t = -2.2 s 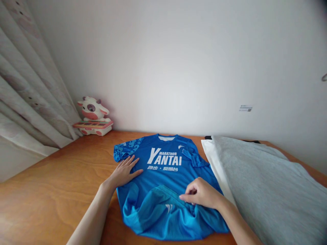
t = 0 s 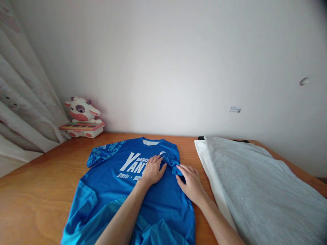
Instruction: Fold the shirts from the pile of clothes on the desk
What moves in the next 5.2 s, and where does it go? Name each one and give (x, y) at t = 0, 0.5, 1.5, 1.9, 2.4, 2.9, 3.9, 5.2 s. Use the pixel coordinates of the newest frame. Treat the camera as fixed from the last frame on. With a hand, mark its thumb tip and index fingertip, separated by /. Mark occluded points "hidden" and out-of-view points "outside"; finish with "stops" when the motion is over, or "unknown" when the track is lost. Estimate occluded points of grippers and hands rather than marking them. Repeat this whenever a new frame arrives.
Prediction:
left hand: (166, 164)/(163, 158) (167, 167)/(165, 159) (167, 167)/(164, 159) (167, 167)/(164, 159) (161, 168)/(160, 159) (178, 168)/(176, 160) (180, 168)/(179, 160) (141, 178)/(138, 165)
right hand: (180, 174)/(177, 166) (185, 172)/(184, 164) (188, 174)/(183, 166) (189, 170)/(201, 163) (189, 166)/(198, 166) (187, 172)/(188, 165) (181, 160)/(185, 154) (200, 155)/(201, 156)

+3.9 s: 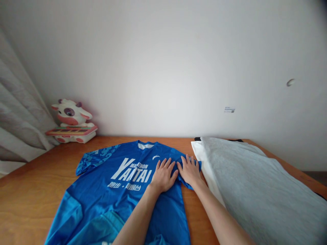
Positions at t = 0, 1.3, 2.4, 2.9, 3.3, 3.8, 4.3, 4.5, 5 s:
blue Yantai Marathon T-shirt: (128, 192) (133, 195) (149, 196) (150, 203) (151, 209) (151, 206) (150, 203) stops
left hand: (178, 171)/(176, 162) (137, 185)/(134, 171) (118, 221)/(125, 202) unknown
right hand: (178, 163)/(182, 156) (197, 157)/(198, 157) (196, 222)/(190, 202) unknown

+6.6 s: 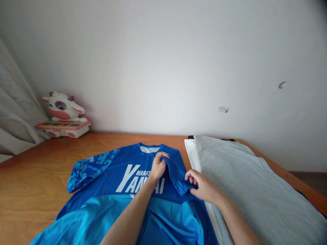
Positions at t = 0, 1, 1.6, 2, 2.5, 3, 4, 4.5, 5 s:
left hand: (164, 160)/(167, 159) (163, 159)/(160, 160) (161, 171)/(159, 163) (159, 171)/(158, 165) (159, 171)/(158, 165) (158, 170)/(158, 165) (176, 156)/(177, 152) (176, 156)/(178, 157) (179, 159)/(180, 158)
right hand: (194, 190)/(187, 182) (184, 191)/(196, 194) (181, 211)/(191, 217) (186, 229)/(188, 222) (181, 204)/(179, 199) (182, 195)/(184, 197) (198, 192)/(194, 188) (196, 193)/(193, 190) (191, 181)/(192, 187)

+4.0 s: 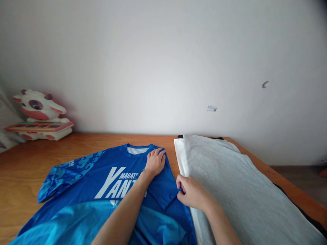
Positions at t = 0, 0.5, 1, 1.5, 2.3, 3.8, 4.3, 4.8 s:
left hand: (163, 156)/(165, 152) (163, 156)/(166, 157) (166, 160)/(168, 158) (170, 165)/(170, 157) (174, 182)/(171, 158) (176, 199)/(172, 164) (173, 181)/(171, 168) (175, 195)/(174, 173)
right hand: (183, 193)/(179, 189) (181, 194)/(178, 191) (176, 182)/(177, 189) (181, 190)/(176, 188) (175, 179)/(177, 192) (173, 183)/(175, 183) stops

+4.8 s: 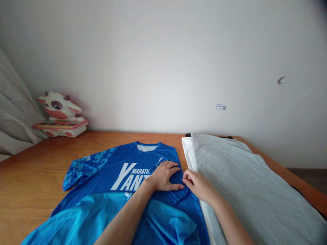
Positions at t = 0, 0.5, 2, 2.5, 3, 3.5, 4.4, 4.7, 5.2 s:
blue Yantai Marathon T-shirt: (135, 192) (135, 192) (134, 191) (135, 189) (137, 186) (137, 189) (138, 186) (141, 184) (145, 183)
left hand: (185, 191)/(183, 170) (183, 205)/(184, 168) (182, 181)/(177, 162) (171, 193)/(162, 166) (171, 185)/(161, 162) (154, 167)/(144, 155) (79, 164)/(69, 166) (80, 165)/(80, 161) (81, 158)/(80, 159)
right hand: (184, 180)/(185, 182) (184, 180)/(184, 182) (171, 153)/(171, 153) (163, 157)/(170, 150) (162, 155)/(170, 146) (161, 158)/(162, 155) (159, 166)/(164, 158) (150, 164)/(154, 157) (103, 184)/(105, 173)

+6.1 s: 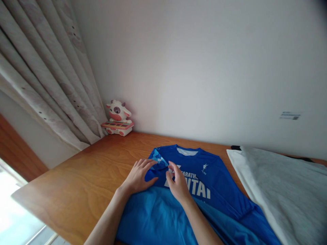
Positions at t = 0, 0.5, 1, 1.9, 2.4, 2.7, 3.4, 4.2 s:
left hand: (156, 177)/(158, 162) (142, 171)/(146, 164) (143, 171)/(147, 166) (151, 182)/(153, 182) (156, 183)/(155, 176) (155, 176)/(156, 178) (155, 178)/(156, 178) (162, 168)/(163, 168)
right hand: (169, 172)/(169, 162) (169, 166)/(169, 165) (166, 170)/(163, 166) (178, 163)/(179, 162) (181, 164)/(183, 162) (181, 164)/(183, 161) (161, 209)/(159, 209) (179, 168)/(183, 165)

